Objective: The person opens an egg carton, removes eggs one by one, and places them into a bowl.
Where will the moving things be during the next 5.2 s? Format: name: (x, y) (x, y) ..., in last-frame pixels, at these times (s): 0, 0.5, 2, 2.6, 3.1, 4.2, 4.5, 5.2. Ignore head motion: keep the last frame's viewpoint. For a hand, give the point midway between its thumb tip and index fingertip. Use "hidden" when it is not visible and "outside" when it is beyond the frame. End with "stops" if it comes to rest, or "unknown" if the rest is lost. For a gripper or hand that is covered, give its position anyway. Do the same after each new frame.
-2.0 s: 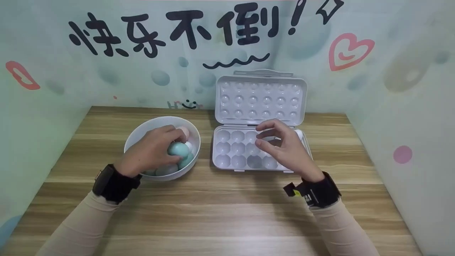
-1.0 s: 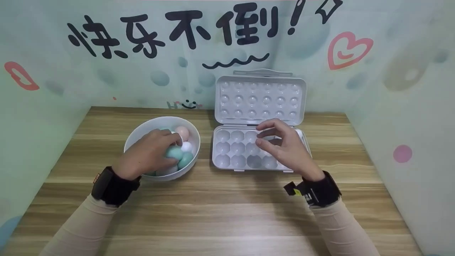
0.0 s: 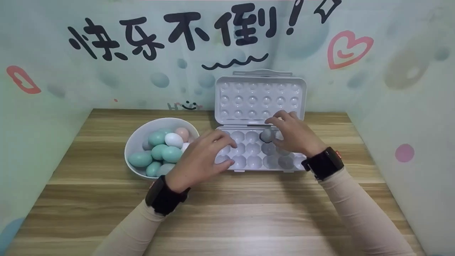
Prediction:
gray egg: (267, 135) (267, 135) (260, 134) (249, 146) (244, 151) (209, 134) (193, 132) (190, 143)
left hand: (232, 149) (244, 158) (242, 146) (243, 144) (246, 148) (213, 130) (197, 129) (192, 139)
right hand: (269, 127) (269, 131) (258, 130) (250, 141) (245, 145) (259, 133) stops

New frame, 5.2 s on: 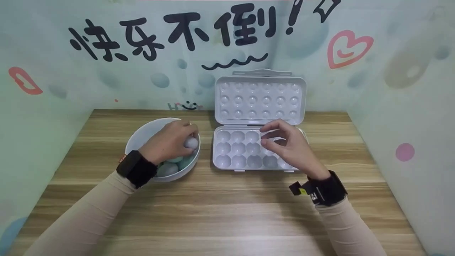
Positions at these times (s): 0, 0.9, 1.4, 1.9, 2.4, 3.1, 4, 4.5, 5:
white egg: (281, 136) (281, 136) (281, 136) (281, 136) (278, 137) (278, 137) (258, 140) (248, 149) (245, 152)
left hand: (192, 139) (199, 137) (234, 142) (248, 149) (249, 153) (249, 154) (246, 143) (249, 146) (248, 147)
right hand: (261, 132) (269, 126) (281, 118) (275, 128) (274, 134) (277, 138) (256, 135) (248, 143) (247, 145)

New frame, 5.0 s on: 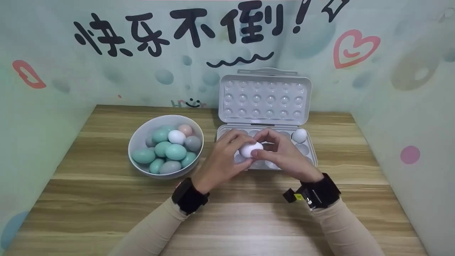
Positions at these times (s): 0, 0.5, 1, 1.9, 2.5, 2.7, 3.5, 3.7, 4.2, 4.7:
white egg: (251, 149) (240, 143) (187, 126) (144, 137) (143, 140) stops
left hand: (253, 145) (242, 138) (191, 122) (149, 134) (148, 135) (147, 135) (193, 133) (209, 134) (242, 140) (250, 146)
right hand: (251, 143) (258, 136) (260, 134) (263, 132) (265, 132) (265, 132) (280, 124) (284, 125) (292, 132) (295, 137)

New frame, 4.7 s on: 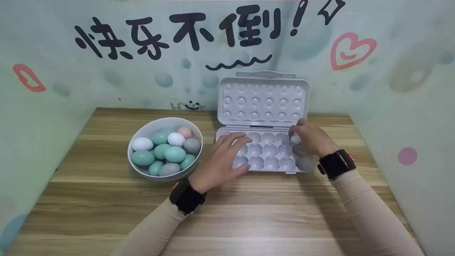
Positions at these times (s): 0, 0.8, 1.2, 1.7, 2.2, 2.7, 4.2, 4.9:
white egg: (296, 138) (298, 134) (278, 135) (259, 146) (252, 150) (247, 147) (170, 124) (171, 125)
left hand: (249, 148) (249, 147) (247, 142) (252, 144) (253, 149) (248, 144) (172, 120) (172, 119)
right hand: (294, 138) (293, 131) (276, 132) (258, 141) (252, 146) (255, 143) (269, 130) (269, 131)

